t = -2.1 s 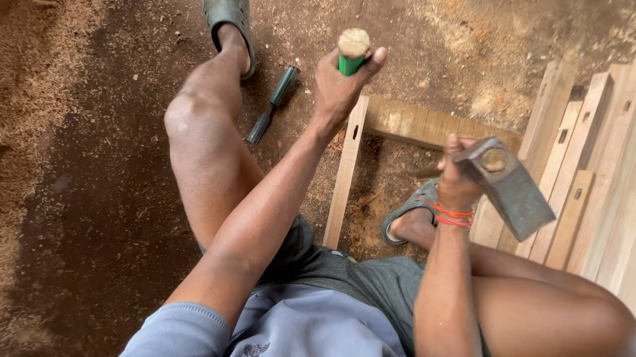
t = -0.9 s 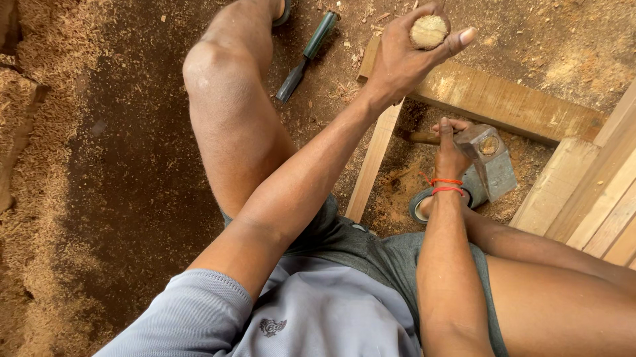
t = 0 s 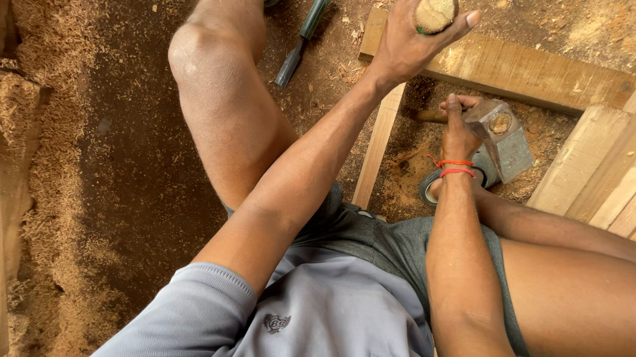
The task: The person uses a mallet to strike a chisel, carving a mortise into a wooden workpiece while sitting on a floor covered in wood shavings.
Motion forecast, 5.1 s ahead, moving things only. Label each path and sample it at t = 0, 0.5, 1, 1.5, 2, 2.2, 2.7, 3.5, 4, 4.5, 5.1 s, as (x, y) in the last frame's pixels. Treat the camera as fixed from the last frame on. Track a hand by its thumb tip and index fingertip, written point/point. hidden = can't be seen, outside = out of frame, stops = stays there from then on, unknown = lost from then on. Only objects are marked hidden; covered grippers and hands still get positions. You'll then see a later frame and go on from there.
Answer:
bright green-handled chisel: (434, 17) (436, 23) (438, 28) (439, 32) (455, 38) (449, 36) (433, 46) (434, 60) (431, 64) (429, 67) (421, 66)
wood-handled metal adze mallet: (500, 135) (501, 134) (502, 133) (500, 134) (502, 134) (509, 130) (621, 49) outside (485, 39) outside (629, 28)
left hand: (469, 33)/outside (470, 40)/(459, 6) (472, 38)/(465, 26) (472, 38)/(467, 34) (481, 48)/(471, 43) (477, 47)/(464, 34) (462, 56)/(443, 53) (456, 83)/(444, 71) (451, 78)/(452, 51) (451, 92)/(440, 78) (443, 89)/(438, 65)
right hand: (453, 97)/(457, 101) (453, 95)/(457, 100) (454, 95)/(457, 101) (453, 97)/(457, 102) (452, 99)/(455, 101) (460, 98)/(462, 96) (555, 59)/(541, 60) outside (477, 75)/(477, 77) (595, 38)/(601, 14) (522, 62)/(521, 53)

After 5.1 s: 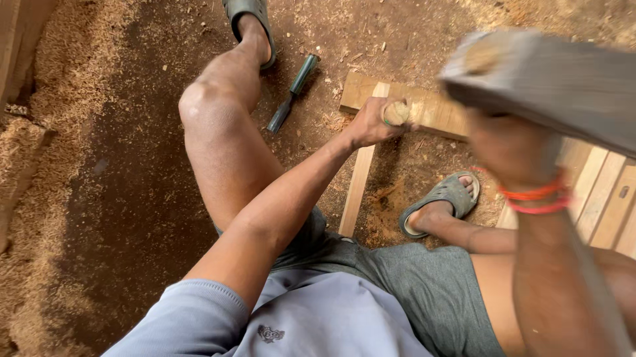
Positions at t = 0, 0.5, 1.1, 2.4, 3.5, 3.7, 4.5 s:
bright green-handled chisel: (396, 114) (395, 103) (382, 121) (397, 109) (398, 117) (404, 119) (402, 59)
wood-handled metal adze mallet: (537, 84) (440, 96) (430, 110) (524, 98) (523, 105) (530, 104) (527, 112)
left hand: (415, 131)/(409, 113) (407, 124)/(413, 109) (405, 128)/(402, 112) (426, 106)/(405, 115) (430, 126)/(412, 124) (438, 127)/(419, 127) (436, 65)/(419, 64)
right hand: (469, 108)/(468, 101) (421, 121)/(423, 113) (414, 134)/(417, 117) (462, 78)/(464, 76) (463, 86)/(463, 80) (467, 84)/(470, 80) (462, 90)/(467, 85)

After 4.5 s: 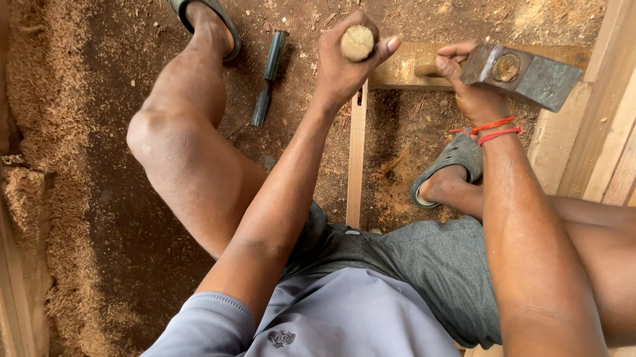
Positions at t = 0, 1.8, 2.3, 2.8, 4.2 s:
bright green-handled chisel: (357, 45) hidden hidden (365, 59) hidden
wood-handled metal adze mallet: (518, 75) (512, 83) (512, 84) (511, 69) (415, 35)
right hand: (436, 61)/(442, 53) (441, 74)/(456, 77) (437, 70)/(450, 78) (426, 57)/(432, 54) (421, 59)/(422, 59)

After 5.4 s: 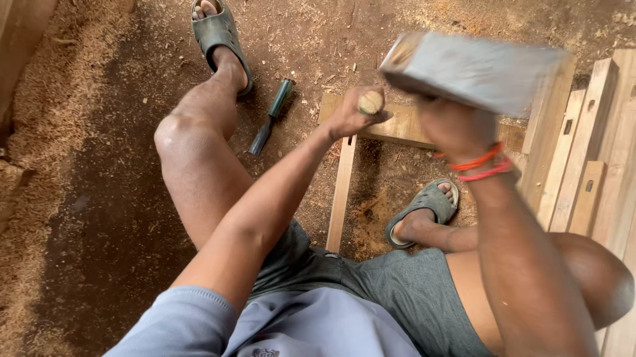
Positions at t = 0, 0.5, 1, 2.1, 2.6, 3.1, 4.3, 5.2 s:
bright green-handled chisel: (370, 103) (369, 102) (368, 102) hidden (366, 100) (364, 101) (359, 147) outside
wood-handled metal adze mallet: (467, 71) (396, 103) (598, 2) (387, 103) (508, 67) (422, 106) (480, 119) (504, 110)
left hand: (390, 118)/(382, 109) (390, 120)/(390, 98) (383, 116)/(374, 108) (383, 114)/(386, 91) (386, 115)/(373, 109) (387, 115)/(380, 96) (379, 161)/(362, 156) (406, 25)/(393, 33)
right hand: (427, 78)/(429, 80) (403, 112)/(401, 113) (490, 47)/(488, 52) (397, 108)/(393, 102) (511, 24)/(512, 5) (395, 113)/(398, 101) (433, 93)/(433, 96) (449, 90)/(450, 90)

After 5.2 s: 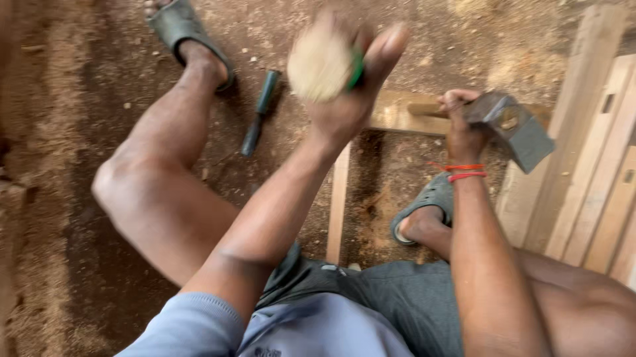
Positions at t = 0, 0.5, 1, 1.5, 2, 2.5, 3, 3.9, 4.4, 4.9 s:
bright green-handled chisel: (328, 65) (292, 146) (280, 140) stops
dark green-handled wide chisel: (261, 112) (261, 112) (261, 112) (261, 112) (255, 107) (243, 97) (310, 69) (317, 118) (320, 117) (323, 117)
wood-handled metal adze mallet: (510, 127) (495, 139) (492, 142) (487, 143) (504, 137) (509, 132) (491, 121) (500, 132) (491, 133) (493, 134)
left hand: (383, 57)/(370, 60) (311, 124)/(291, 119) (338, 137)/(331, 142) (294, 83)/(278, 68) (257, 119)/(248, 109) (249, 104)/(236, 98) (337, 65)/(323, 74) (340, 107)/(330, 108) (341, 108)/(332, 108) (346, 110)/(336, 109)
right hand: (447, 101)/(449, 100) (437, 106)/(441, 105) (436, 110)/(438, 109) (429, 111)/(434, 111) (455, 106)/(461, 112) (450, 101)/(456, 103) (440, 95)/(451, 85) (458, 94)/(458, 92) (448, 96)/(444, 102) (448, 96)/(439, 106)

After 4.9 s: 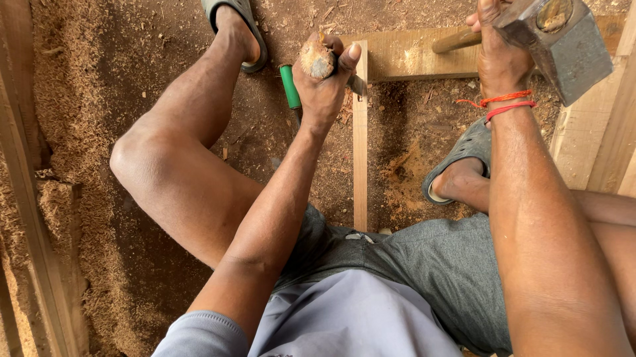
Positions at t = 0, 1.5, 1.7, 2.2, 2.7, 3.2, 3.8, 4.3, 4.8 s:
wood-handled metal adze mallet: (556, 42) (444, 20) (354, 36) (349, 30) (348, 38) (430, 9) (409, 24) (373, 45) (380, 45)
left hand: (354, 53)/(345, 56) (365, 69)/(345, 48) (366, 71)/(336, 44) (365, 65)/(366, 50) (363, 65)/(363, 48) (377, 68)/(365, 38) (380, 67)/(371, 35) (380, 71)/(376, 46) (376, 70)/(379, 50)
right hand: (487, 5)/(477, 23) (350, 96)/(374, 51) (326, 90)/(355, 59) (322, 87)/(349, 63) (313, 89)/(334, 55) (303, 80)/(328, 47) (307, 88)/(325, 70) (319, 94)/(339, 69) (334, 98)/(355, 70)

